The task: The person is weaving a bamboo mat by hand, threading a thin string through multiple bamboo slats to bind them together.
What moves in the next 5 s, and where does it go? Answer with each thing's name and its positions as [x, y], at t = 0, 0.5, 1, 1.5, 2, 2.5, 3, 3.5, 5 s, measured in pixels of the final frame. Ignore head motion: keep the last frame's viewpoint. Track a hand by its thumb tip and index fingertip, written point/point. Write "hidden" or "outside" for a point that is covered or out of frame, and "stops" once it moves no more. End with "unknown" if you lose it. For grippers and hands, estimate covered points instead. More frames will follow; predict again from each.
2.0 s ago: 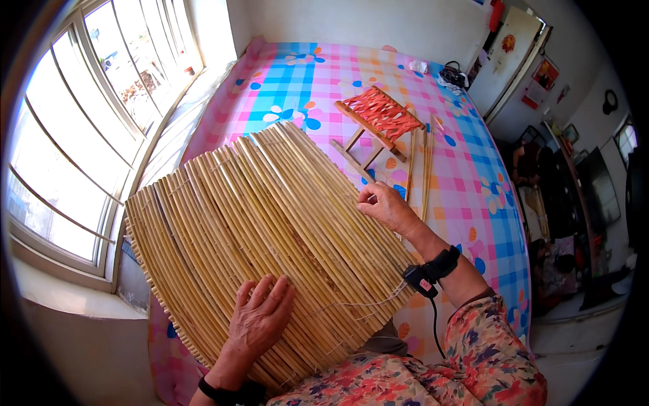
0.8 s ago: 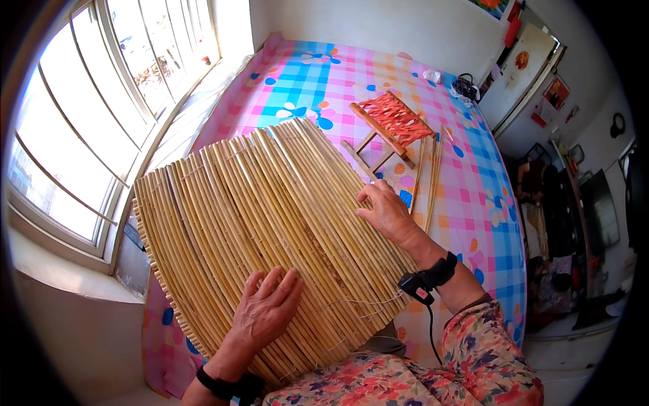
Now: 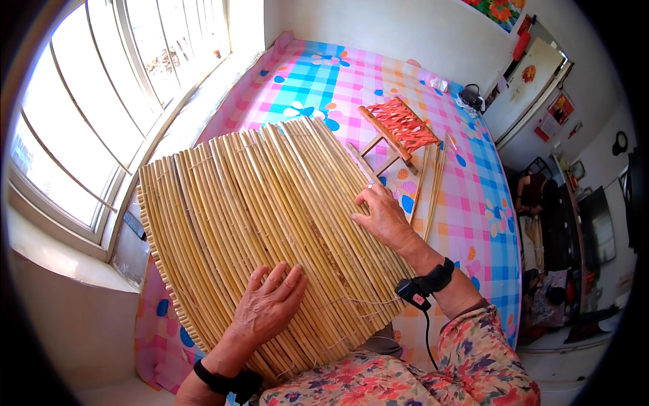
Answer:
right hand: [353, 217]/[361, 203] [351, 219]/[357, 205] [348, 221]/[354, 206] [342, 224]/[348, 209] [337, 226]/[343, 210] [336, 228]/[341, 209] [326, 231]/[331, 210] [324, 233]/[327, 209] [313, 240]/[314, 204]

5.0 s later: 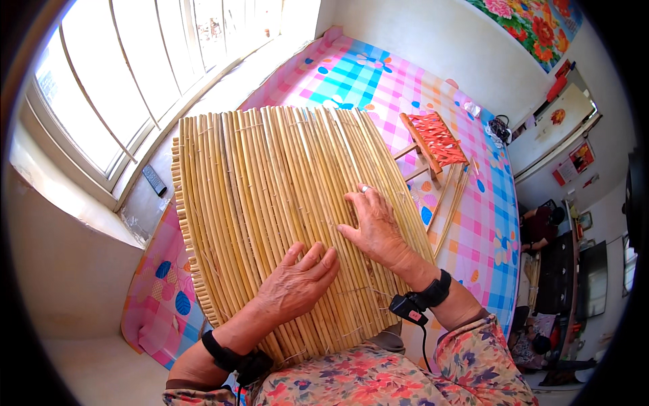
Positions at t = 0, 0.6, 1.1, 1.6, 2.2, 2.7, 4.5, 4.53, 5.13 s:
metal needle: hidden hidden hidden hidden hidden hidden [331, 225] [330, 225] [342, 219]
left hand: [320, 284]/[333, 261] [320, 284]/[333, 263] [318, 282]/[332, 263] [318, 278]/[330, 256] [321, 277]/[327, 249] unknown
right hand: [340, 228]/[349, 194] [336, 231]/[347, 192] [329, 230]/[341, 191] [324, 230]/[338, 191] [326, 230]/[337, 191] [328, 232]/[338, 190] [341, 229]/[341, 223] [339, 230]/[339, 223] [347, 223]/[346, 217]

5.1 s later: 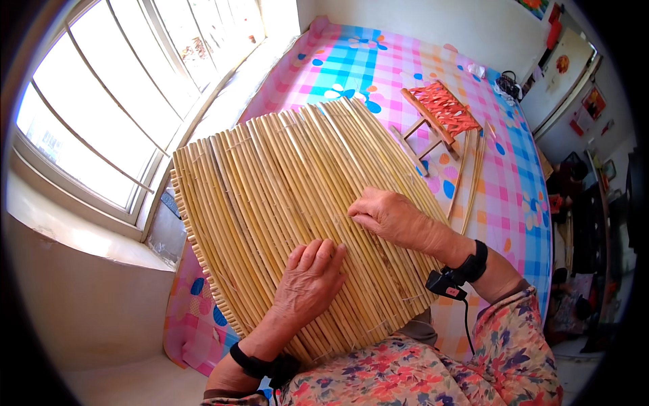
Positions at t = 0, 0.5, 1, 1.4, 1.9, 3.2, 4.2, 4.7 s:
metal needle: [350, 215] [342, 230] [344, 216] [345, 226] stops
right hand: [354, 218]/[354, 212] [352, 234]/[349, 227] [352, 219]/[350, 213] [353, 227]/[351, 222] [349, 231]/[347, 225] [350, 222]/[348, 221] [353, 224]/[346, 221] [347, 224]/[344, 223]

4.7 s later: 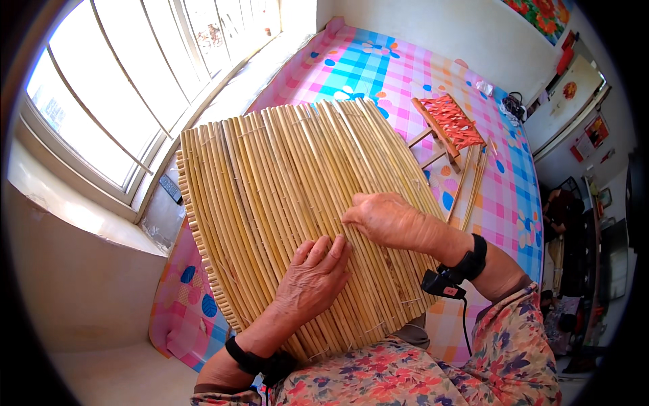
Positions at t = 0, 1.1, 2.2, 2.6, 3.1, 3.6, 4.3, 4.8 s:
thin white string: [393, 283] [394, 283] [394, 283] [394, 283] [391, 284] [386, 237] [382, 239] [380, 240]
right hand: [352, 224]/[348, 222] [355, 223]/[350, 222] [360, 224]/[351, 222] [361, 228]/[355, 226] [343, 237]/[342, 232] [419, 221]/[420, 200] [427, 209]/[431, 200] [430, 210]/[432, 199]

